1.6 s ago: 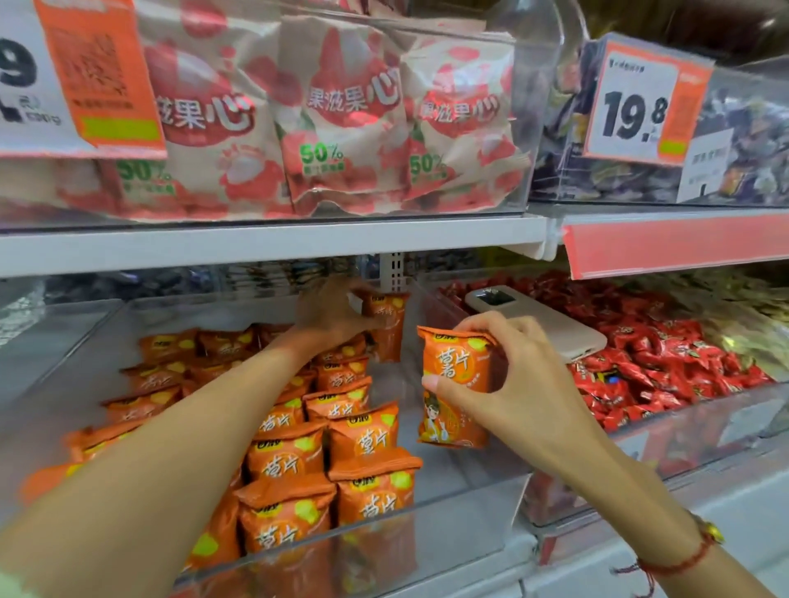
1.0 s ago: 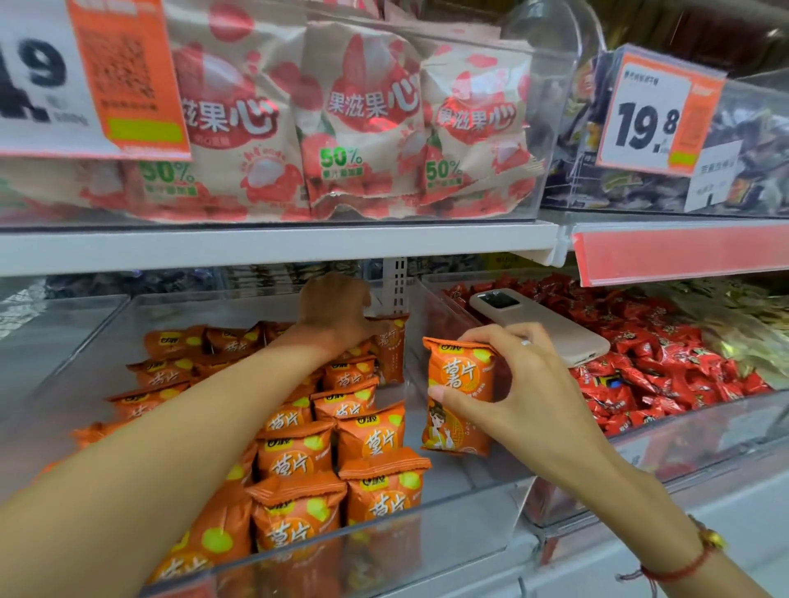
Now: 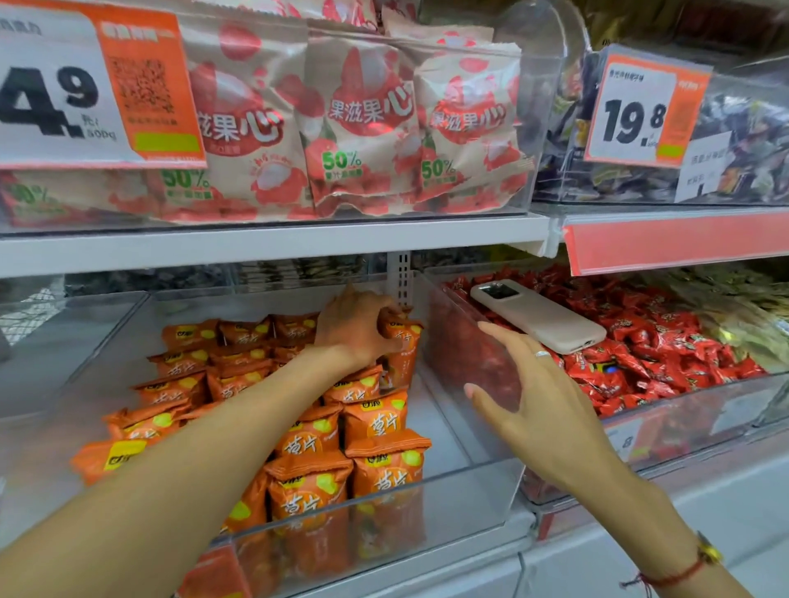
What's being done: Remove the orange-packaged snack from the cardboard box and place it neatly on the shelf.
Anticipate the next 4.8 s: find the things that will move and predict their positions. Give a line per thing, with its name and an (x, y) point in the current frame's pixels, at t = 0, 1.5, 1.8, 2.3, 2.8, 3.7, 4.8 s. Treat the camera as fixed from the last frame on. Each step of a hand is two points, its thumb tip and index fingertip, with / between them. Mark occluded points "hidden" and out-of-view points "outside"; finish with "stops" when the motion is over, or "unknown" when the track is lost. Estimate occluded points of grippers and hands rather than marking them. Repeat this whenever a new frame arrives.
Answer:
orange snack packet: (401, 348) hidden hidden hidden hidden (324, 394) hidden
orange snack packet: hidden outside outside outside hidden (431, 502) (401, 366)
orange snack packet: hidden outside hidden outside hidden outside (228, 396)
left hand: (409, 338)/(400, 308) outside unknown
right hand: (469, 385)/(476, 320) outside outside outside outside (405, 545)/(438, 418) (399, 376)/(388, 328)

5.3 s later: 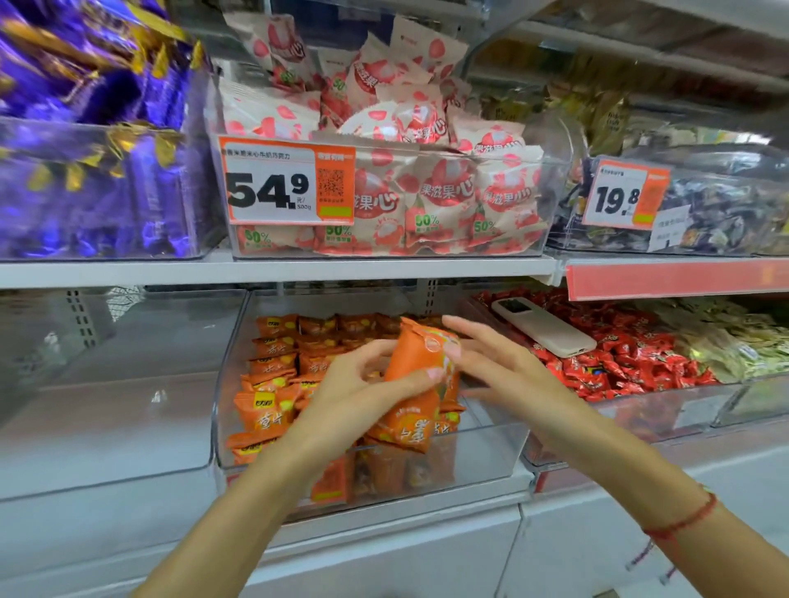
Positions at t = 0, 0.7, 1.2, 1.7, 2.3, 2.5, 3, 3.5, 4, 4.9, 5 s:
orange snack packet: (413, 385) (523, 346) (458, 375) (443, 375) stops
orange snack packet: outside outside outside outside outside outside outside outside outside outside (408, 515)
orange snack packet: hidden hidden hidden hidden hidden hidden outside outside outside outside (260, 592)
left hand: (437, 369)/(426, 350) (489, 394)/(452, 330) (454, 409)/(435, 366) (443, 411)/(432, 363) (356, 529)/(363, 473) outside outside outside outside outside/(230, 560) (268, 569)/(276, 511)
right hand: (446, 350)/(432, 317) (533, 363)/(548, 334) (462, 374)/(453, 339) (452, 372)/(436, 344) (455, 469)/(426, 460) outside outside outside outside outside/(356, 560) (402, 541)/(420, 472)

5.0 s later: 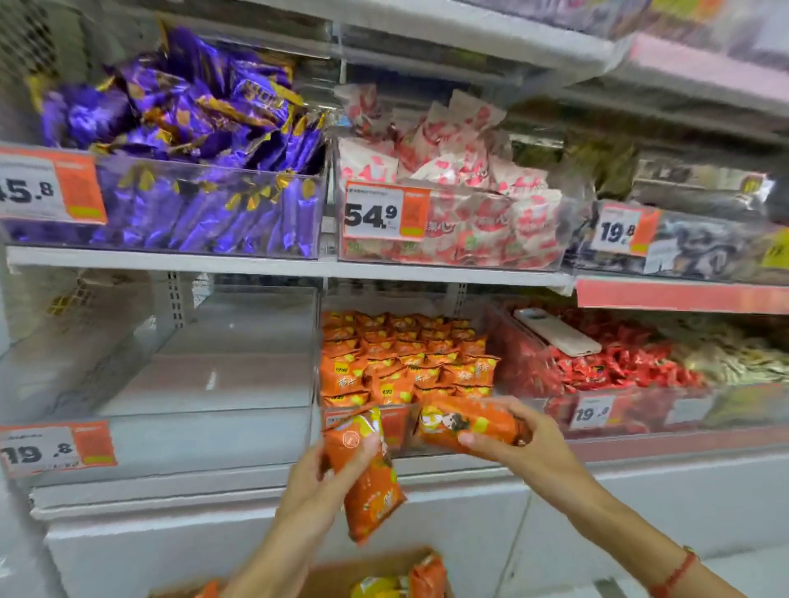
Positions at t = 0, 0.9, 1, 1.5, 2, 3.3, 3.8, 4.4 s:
orange snack packet: (466, 423) (490, 384) (493, 384) (507, 390) (507, 390) hidden hidden hidden
orange snack packet: (365, 472) (435, 382) (436, 386) (496, 331) (554, 357) (496, 412) stops
left hand: (382, 444)/(370, 428) (436, 364)/(424, 359) (438, 364)/(427, 362) (500, 319)/(490, 311) (478, 379)/(483, 368) (424, 374)/(408, 366) (420, 378)/(410, 363) outside/(274, 596)
right hand: (459, 444)/(469, 409) (490, 379)/(478, 359) (492, 378)/(474, 363) (504, 351)/(490, 324) (560, 366)/(560, 327) (459, 348)/(463, 336) (466, 347)/(466, 340) (427, 562)/(427, 563)

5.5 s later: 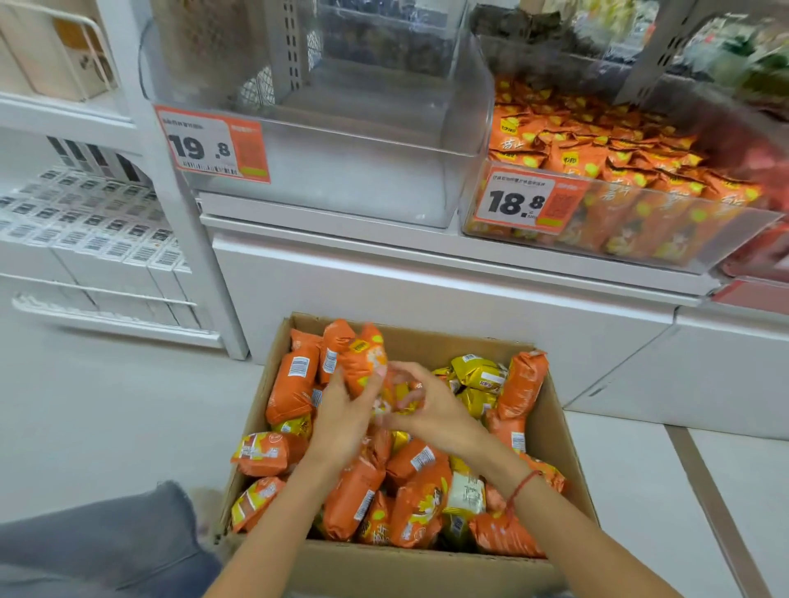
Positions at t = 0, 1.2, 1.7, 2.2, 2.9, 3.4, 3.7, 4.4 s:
orange snack packet: (366, 367) (314, 347) (361, 280) (430, 41) (435, 61) (436, 55) (467, 22) (588, 36)
orange snack packet: hidden (370, 415) (470, 304) (591, 51) (498, 45) (502, 40) stops
left hand: (384, 364)/(378, 361) (321, 330)/(322, 330) (371, 271)/(382, 267) (447, 26)/(441, 31) (449, 59)/(451, 65) (451, 49)/(449, 55) (481, 7)/(467, 29) (516, 73)/(501, 55)
right hand: (377, 420)/(385, 371) (350, 425)/(386, 405) (444, 284)/(438, 294) (587, 38)/(566, 66) (487, 58)/(502, 57) (505, 50)/(525, 43) (498, 20)/(475, 48) (581, 50)/(571, 60)

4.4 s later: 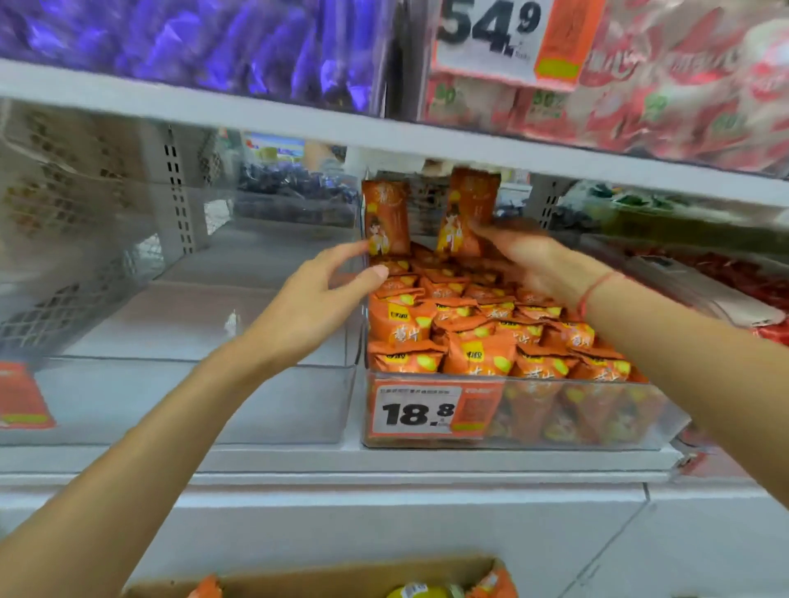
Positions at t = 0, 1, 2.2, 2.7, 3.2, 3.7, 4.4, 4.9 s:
orange snack packet: (469, 213) (435, 222) stops
orange snack packet: hidden hidden outside outside (517, 589) (528, 268) (476, 232) (477, 229)
orange snack packet: hidden hidden outside outside hidden (287, 229) (310, 260) (314, 240)
left hand: (393, 263)/(379, 238) (387, 263)/(368, 241) outside outside (376, 520)/(350, 475) (307, 225)/(330, 239) (298, 239)/(314, 241) (308, 238)/(322, 236)
right hand: (465, 224)/(459, 231) (460, 261)/(464, 241) outside outside (418, 536)/(422, 502) (513, 275)/(493, 281) (461, 238)/(474, 227) (465, 241)/(488, 242)

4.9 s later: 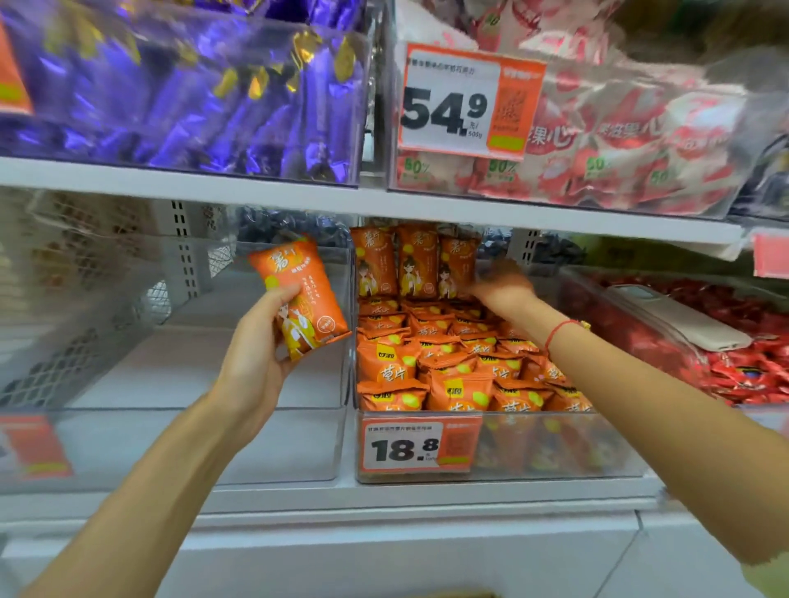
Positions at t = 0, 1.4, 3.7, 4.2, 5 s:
orange snack packet: (300, 298) (494, 263) (506, 269) stops
orange snack packet: hidden hidden outside outside (588, 379)
orange snack packet: hidden hidden outside (356, 578) (331, 395)
left hand: (299, 287)/(312, 285) (398, 325)/(362, 279) outside unknown
right hand: (449, 277)/(472, 276) (487, 271)/(514, 260) outside outside (584, 414)/(546, 384)

